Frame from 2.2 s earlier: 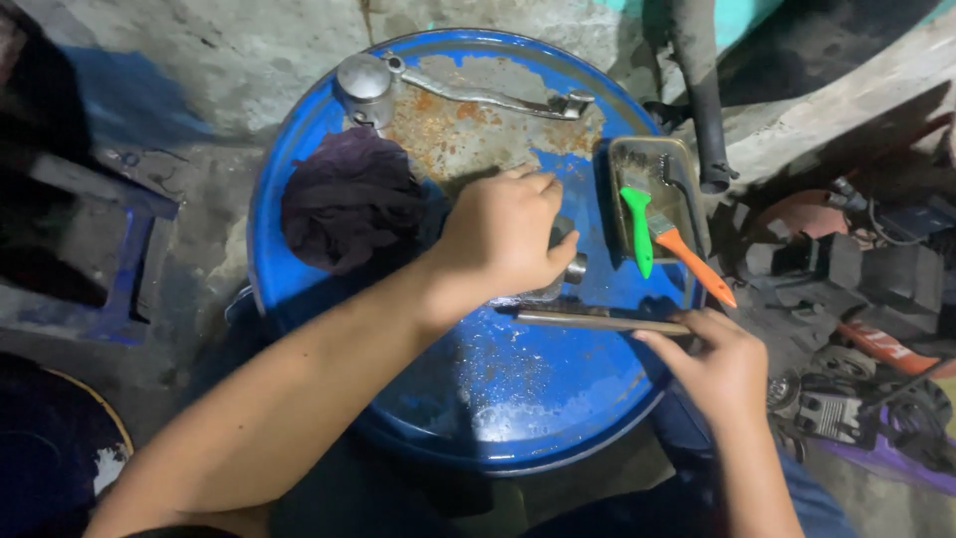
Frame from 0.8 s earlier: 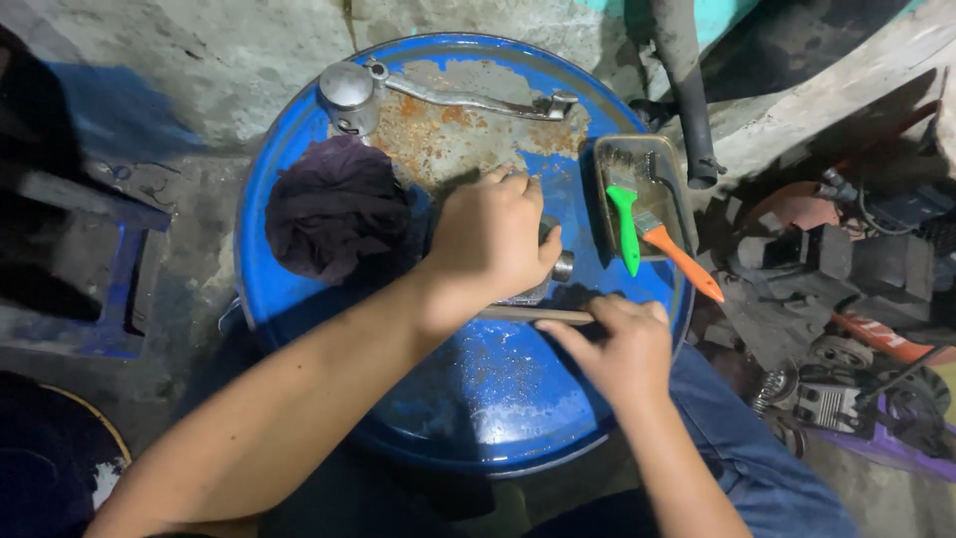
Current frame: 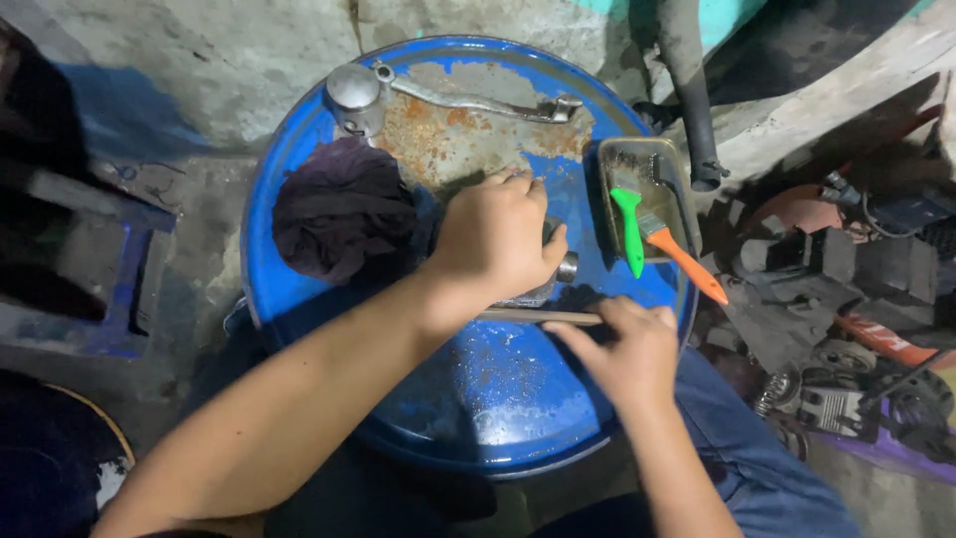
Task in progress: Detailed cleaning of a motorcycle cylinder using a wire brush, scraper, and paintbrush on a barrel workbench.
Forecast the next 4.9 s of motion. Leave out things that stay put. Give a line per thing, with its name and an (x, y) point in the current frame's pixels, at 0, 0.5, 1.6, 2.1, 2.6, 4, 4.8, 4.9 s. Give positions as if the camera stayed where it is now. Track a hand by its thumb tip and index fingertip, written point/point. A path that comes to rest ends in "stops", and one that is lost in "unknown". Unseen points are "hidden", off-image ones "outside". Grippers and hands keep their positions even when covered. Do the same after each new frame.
wooden-handled wire brush: (538, 315) (594, 325) (531, 316) (588, 330) (531, 315) (512, 310) (521, 310) (555, 314)
right hand: (549, 330)/(589, 319) (615, 342)/(654, 333) (540, 332)/(584, 321) (611, 353)/(652, 342) (541, 332)/(582, 319) (526, 327)/(565, 317) (534, 327)/(573, 317) (566, 334)/(608, 319)

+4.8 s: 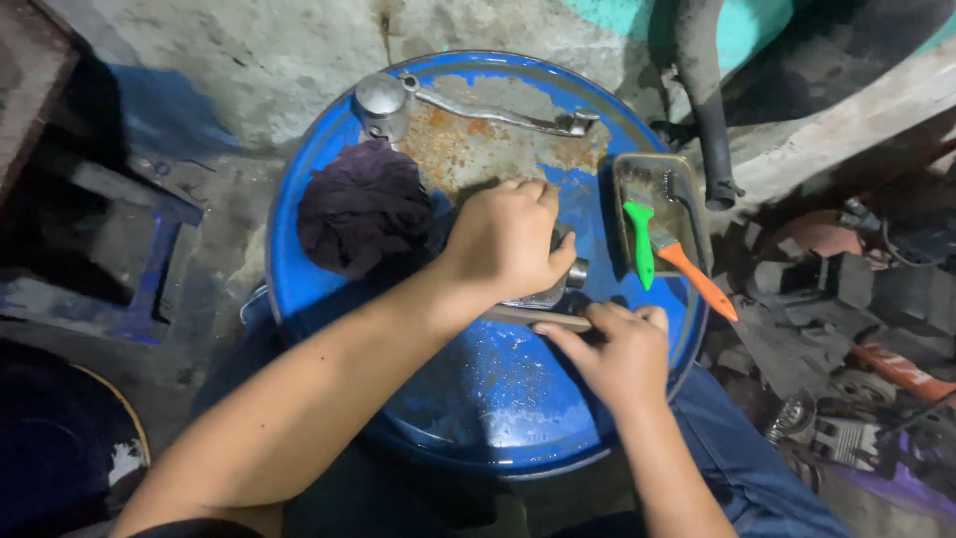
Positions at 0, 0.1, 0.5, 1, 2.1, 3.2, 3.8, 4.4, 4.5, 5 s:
wooden-handled wire brush: (529, 315) (563, 322) (562, 321) (595, 326) (555, 315) (544, 308) (579, 316) (612, 330) (587, 327) (601, 329)
left hand: (569, 237)/(551, 195) (569, 238)/(551, 195) (571, 236)/(546, 201) (571, 238)/(548, 196) (572, 228)/(545, 204) (566, 232)/(543, 214) (569, 225)/(544, 212) (569, 228)/(542, 211) (568, 224)/(540, 211) (577, 250)/(551, 211)
right hand: (541, 333)/(580, 325) (573, 341)/(616, 328) (568, 338)/(613, 325) (613, 345)/(657, 332) (566, 332)/(607, 317) (554, 323)/(597, 305) (593, 330)/(638, 318) (633, 350)/(678, 340) (601, 344)/(647, 333) (618, 347)/(666, 341)

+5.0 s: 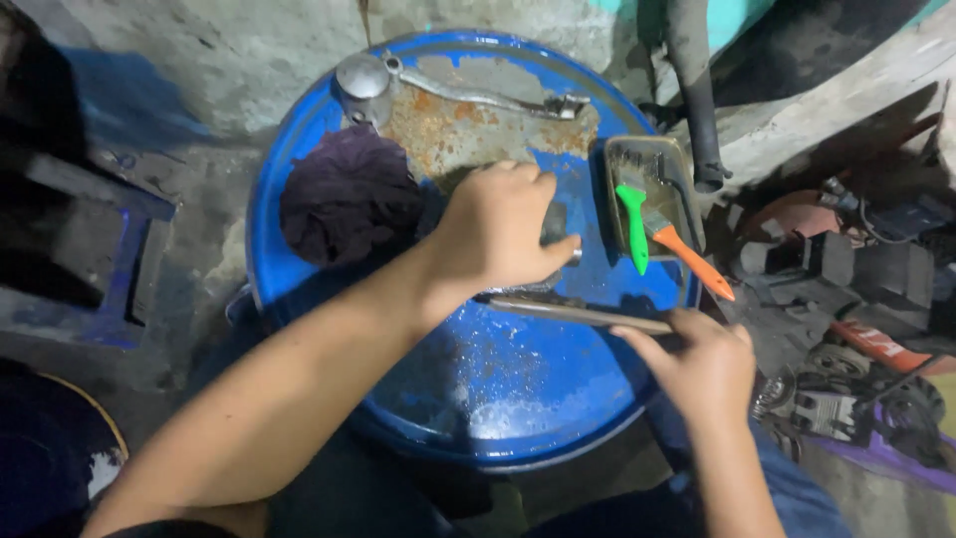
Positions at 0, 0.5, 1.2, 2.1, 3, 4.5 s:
wooden-handled wire brush: (595, 317) (517, 303) (524, 312) (573, 312) (563, 301) (686, 354)
metal motorcycle cylinder: (523, 244) (520, 246) (511, 250) (497, 237) (503, 246) (513, 239)
left hand: (571, 238)/(544, 199) (578, 250)/(561, 197) (569, 282)/(585, 228) (550, 218)/(542, 199) (548, 226)/(570, 204) (554, 236)/(565, 211)
right hand: (612, 334)/(659, 327) (525, 321)/(571, 319) (534, 325)/(578, 321) (588, 325)/(629, 307) (584, 316)/(627, 299) (717, 387)/(724, 374)

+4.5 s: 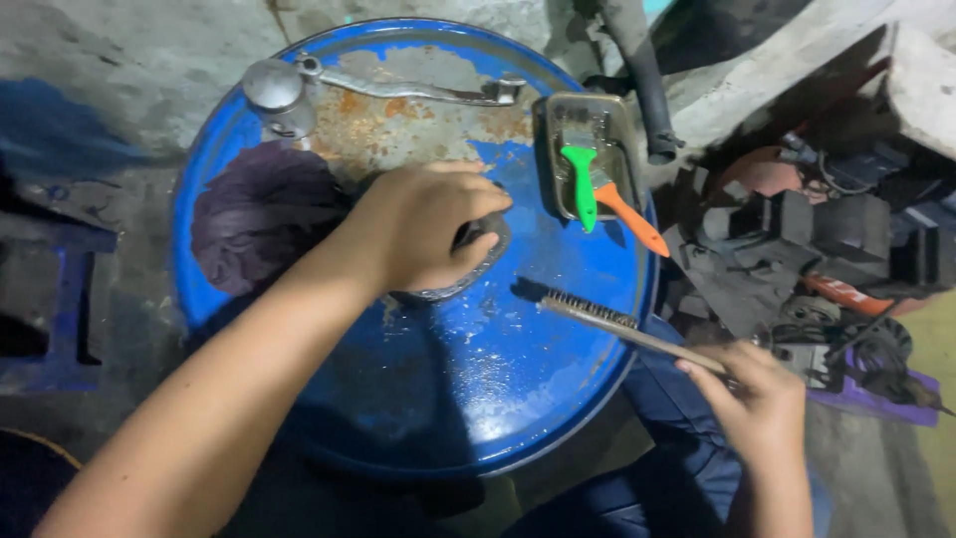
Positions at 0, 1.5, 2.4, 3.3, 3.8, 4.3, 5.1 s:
wooden-handled wire brush: (645, 339) (539, 306) stops
green-handled paintbrush: (583, 175) (583, 175) (626, 122) (560, 305) (553, 308) (550, 310) (522, 336)
right hand: (680, 369)/(686, 355) (595, 269)/(613, 227) (613, 114)/(609, 113) (567, 320)/(553, 311) (560, 323)/(548, 314) (561, 329)/(549, 320) (532, 356)/(523, 347)

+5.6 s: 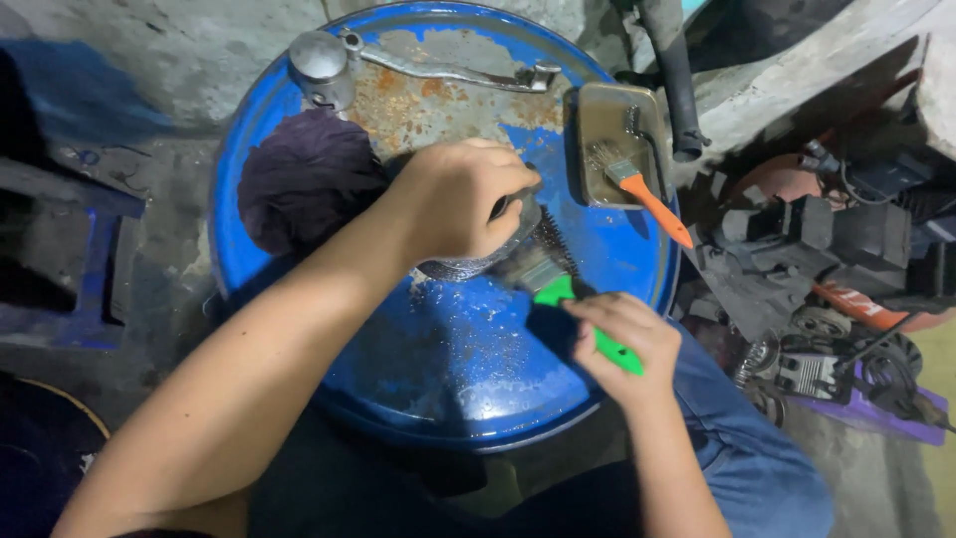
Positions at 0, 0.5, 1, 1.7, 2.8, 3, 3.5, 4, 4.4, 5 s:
green-handled paintbrush: (571, 305) (566, 302) (548, 310) (510, 339) (590, 282) (606, 227) (508, 128) (407, 267) (514, 299) (635, 270)
metal motorcycle cylinder: (478, 223) (479, 223) (477, 223) (471, 227) (454, 218) (455, 220) (455, 220) (455, 220) (455, 220) (476, 219)
left hand: (519, 203)/(532, 185) (528, 207)/(534, 185) (525, 203)/(532, 184) (518, 186)/(520, 182) (483, 140)/(497, 119) (480, 154)/(499, 123) (372, 207)/(415, 193) (234, 155)/(292, 146) (400, 187)/(398, 127) (483, 242)/(493, 174)
right hand: (574, 324)/(563, 316) (567, 318)/(559, 311) (549, 327)/(537, 319) (514, 354)/(502, 347) (587, 285)/(588, 293) (614, 215)/(613, 223) (483, 108)/(500, 128) (352, 266)/(414, 272) (500, 289)/(540, 306) (648, 273)/(638, 263)

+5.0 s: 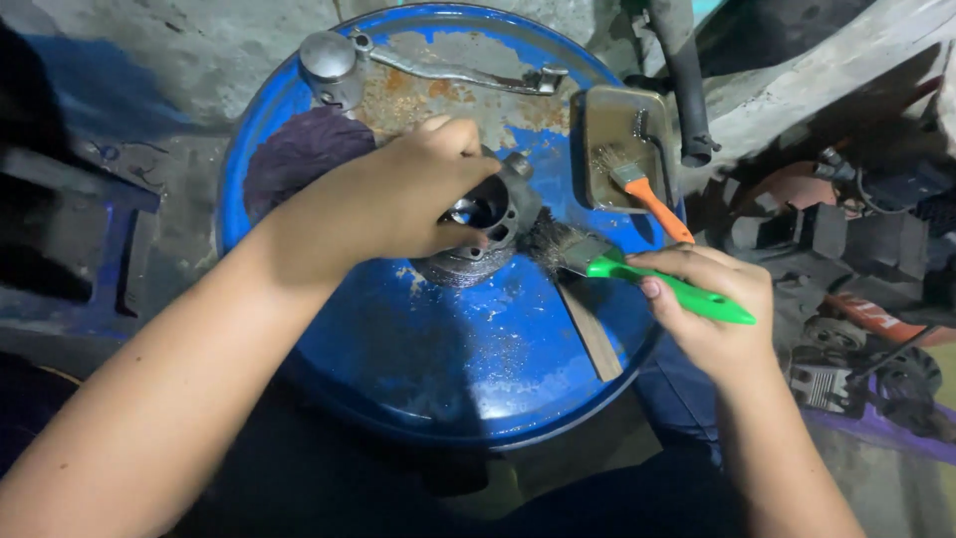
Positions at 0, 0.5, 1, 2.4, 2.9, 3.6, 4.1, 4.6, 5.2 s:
green-handled paintbrush: (633, 273) (599, 305) (614, 206) (599, 201) (586, 132) (586, 144) (607, 257) (566, 107) (603, 257)
metal motorcycle cylinder: (475, 220) (487, 227) (467, 243) (473, 241) (472, 243) (471, 240) (477, 242) (470, 240) (469, 244)
left hand: (483, 242)/(494, 175) (528, 253)/(476, 190) (527, 179)/(529, 139) (501, 162)/(526, 105) (503, 165)/(529, 104) (500, 167)/(516, 107) (497, 163)/(514, 108) (491, 163)/(512, 102) (491, 160)/(505, 96)
right hand: (646, 277)/(636, 266) (587, 309)/(592, 302) (624, 171)/(616, 181) (665, 137)/(620, 205) (625, 76)/(588, 143) (634, 90)/(593, 152) (687, 215)/(628, 253) (597, 41)/(570, 104) (678, 221)/(617, 253)

